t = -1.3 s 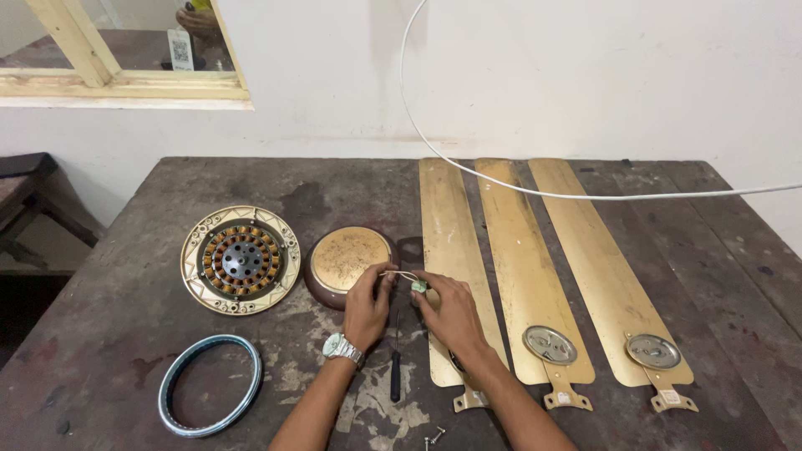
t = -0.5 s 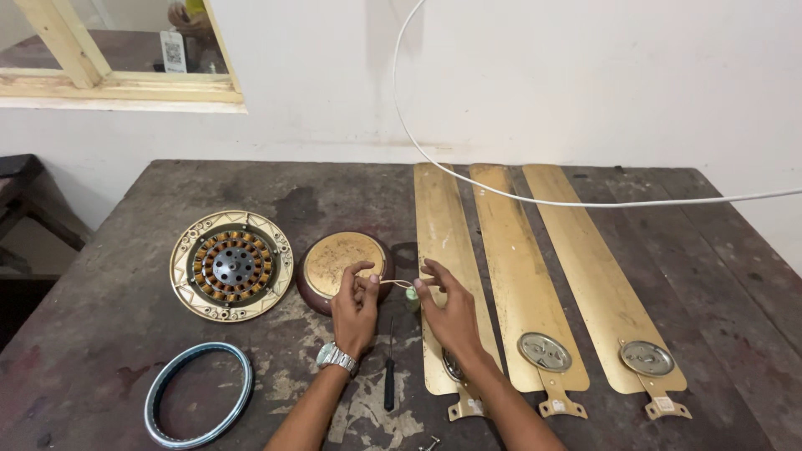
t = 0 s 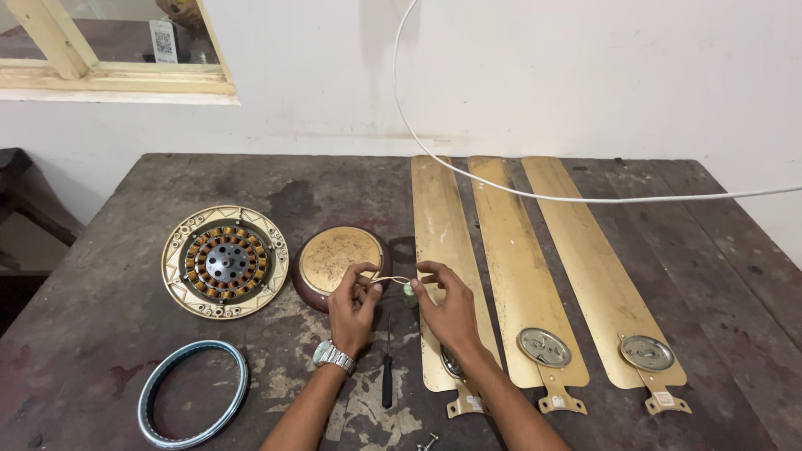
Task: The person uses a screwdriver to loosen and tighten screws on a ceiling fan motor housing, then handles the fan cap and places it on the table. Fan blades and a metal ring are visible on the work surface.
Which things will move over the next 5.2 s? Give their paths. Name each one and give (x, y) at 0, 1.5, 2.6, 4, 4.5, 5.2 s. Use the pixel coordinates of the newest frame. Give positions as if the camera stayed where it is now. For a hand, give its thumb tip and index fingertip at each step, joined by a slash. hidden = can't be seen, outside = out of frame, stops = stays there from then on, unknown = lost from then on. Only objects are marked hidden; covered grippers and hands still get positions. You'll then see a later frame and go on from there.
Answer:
blue-silver metal ring: (193, 393) (193, 393) (193, 393) (234, 368) (272, 376) (272, 376)
black-handled screwdriver: (387, 367) (387, 367) (387, 367) (387, 367) (368, 349) (340, 322)
left hand: (375, 285)/(374, 268) (359, 274)/(363, 266) (334, 305)/(335, 290) (193, 344)/(191, 334) (219, 314)/(210, 315) (162, 263)/(172, 258)
right hand: (413, 281)/(420, 265) (409, 280)/(412, 270) (381, 310)/(384, 296) (259, 351)/(269, 330) (317, 340)/(328, 320) (323, 335)/(328, 309)

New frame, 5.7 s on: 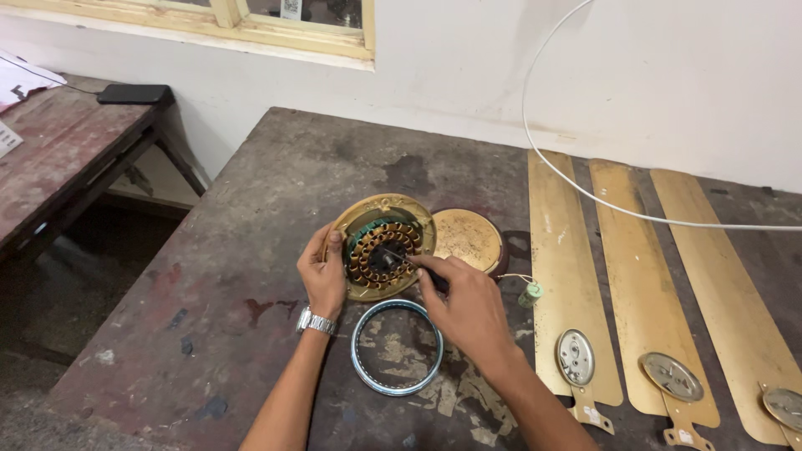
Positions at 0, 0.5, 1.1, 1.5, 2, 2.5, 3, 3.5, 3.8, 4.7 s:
black-handled screwdriver: (422, 269) (425, 268) (416, 267) (418, 264) (419, 261) (423, 271) (444, 276) (434, 282) (437, 279) (429, 275)
left hand: (337, 233)/(337, 224) (336, 234)/(332, 226) (340, 233)/(333, 224) (345, 233)/(339, 224) (347, 234)/(341, 223) (353, 243)/(346, 233) (350, 237)/(344, 227) stops
right hand: (423, 276)/(416, 260) (427, 276)/(424, 257) (422, 279)/(416, 261) (423, 277)/(419, 258) (425, 279)/(417, 260) (426, 285)/(416, 267) (442, 285)/(436, 273) (433, 289)/(429, 274) (435, 285)/(430, 269) (430, 284)/(424, 262)

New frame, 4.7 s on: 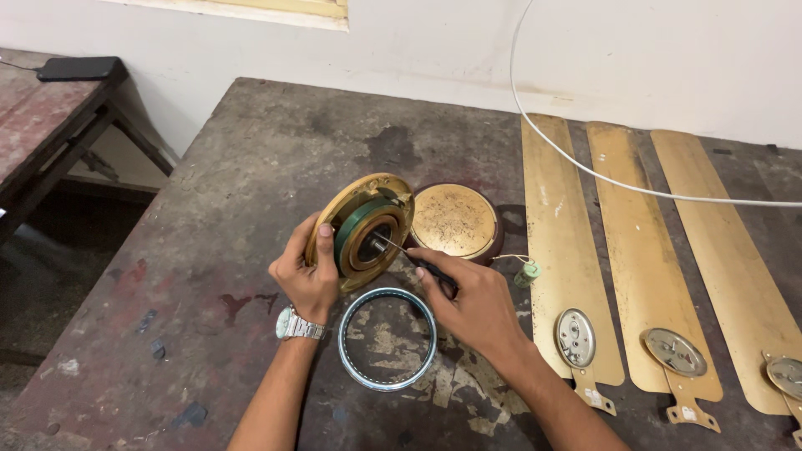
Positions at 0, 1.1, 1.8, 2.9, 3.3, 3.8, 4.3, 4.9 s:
black-handled screwdriver: (420, 261) (428, 257) hidden (415, 246) (414, 252) (409, 277) hidden hidden
right hand: (421, 274)/(414, 250) (430, 270)/(429, 246) (403, 283)/(392, 269) (427, 272)/(415, 251) (428, 281)/(414, 256) (421, 284)/(399, 259) (425, 292)/(415, 282) (414, 288)/(403, 266)

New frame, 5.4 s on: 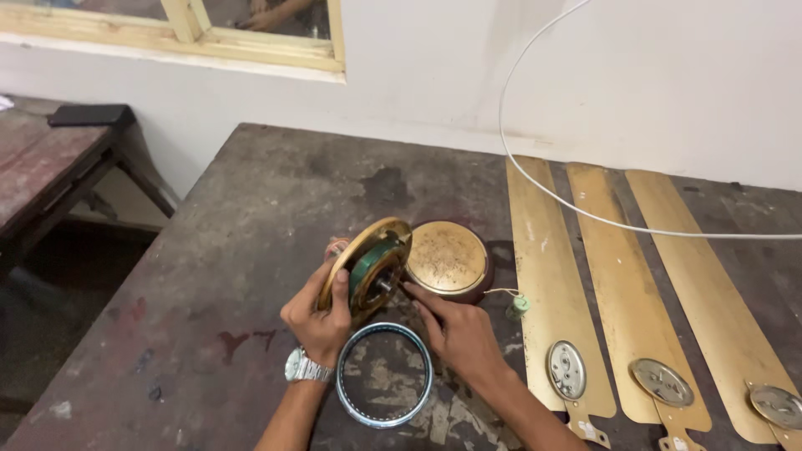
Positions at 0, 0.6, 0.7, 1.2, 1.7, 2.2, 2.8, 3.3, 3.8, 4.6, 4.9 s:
black-handled screwdriver: (409, 289) (436, 314) (441, 307) stops
right hand: (420, 314)/(412, 289) (435, 311)/(425, 301) (441, 313)/(433, 304) (441, 308)/(434, 298) (441, 308)/(432, 297) (441, 309)/(431, 296) (442, 310)/(436, 292) (439, 312)/(432, 294) stops

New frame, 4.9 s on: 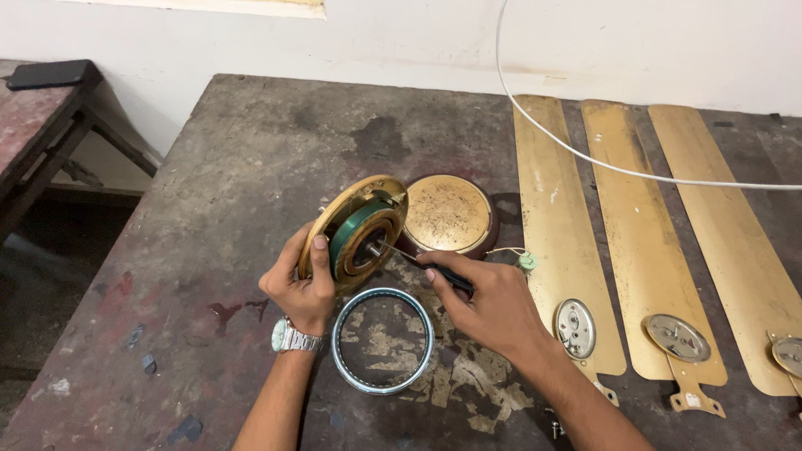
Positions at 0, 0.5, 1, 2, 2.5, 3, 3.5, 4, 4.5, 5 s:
fan motor housing with copper coils: (356, 234) (356, 235) (357, 235) (356, 235) (356, 235) (355, 234) (334, 232) (396, 264) (527, 302) (555, 316)
black-handled screwdriver: (431, 264) (430, 265) (429, 266) (430, 264) (429, 258) (426, 257) (444, 259) (496, 271) hidden hidden
left hand: (318, 236)/(313, 221) (318, 234)/(312, 222) (319, 235)/(314, 221) (319, 236)/(313, 221) (319, 235)/(312, 222) (319, 235)/(313, 221) (274, 224)/(278, 214) (307, 244)/(343, 236) (488, 304)/(467, 257) (519, 328)/(497, 284)
right hand: (434, 278)/(424, 257) (432, 278)/(424, 256) (430, 276)/(422, 257) (431, 274)/(425, 251) (433, 270)/(428, 248) (429, 271)/(425, 248) (433, 258)/(425, 235) (513, 254)/(472, 249) (622, 295)/(566, 279) (648, 321)/(590, 303)

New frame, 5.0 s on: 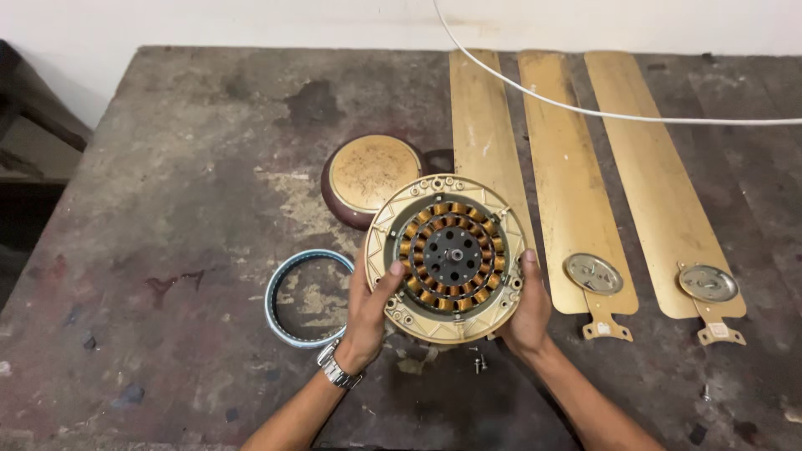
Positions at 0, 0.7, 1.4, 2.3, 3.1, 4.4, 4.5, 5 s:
fan motor housing with copper coils: (445, 258) (395, 241) (371, 240) (373, 237) (367, 232) (365, 231) stops
black-handled screwdriver: hidden (480, 211) (472, 262) (464, 264) (447, 268) (440, 279) stops
left hand: (397, 268)/(391, 233) (339, 249)/(366, 231) (307, 250)/(339, 230) (311, 248)/(341, 230) (310, 244)/(336, 224) (314, 246)/(340, 223) stops
right hand: (528, 255)/(486, 245) (480, 218)/(483, 196) (478, 294)/(474, 263) (473, 280)/(468, 256) (450, 286)/(446, 262) (446, 299)/(440, 277) stops

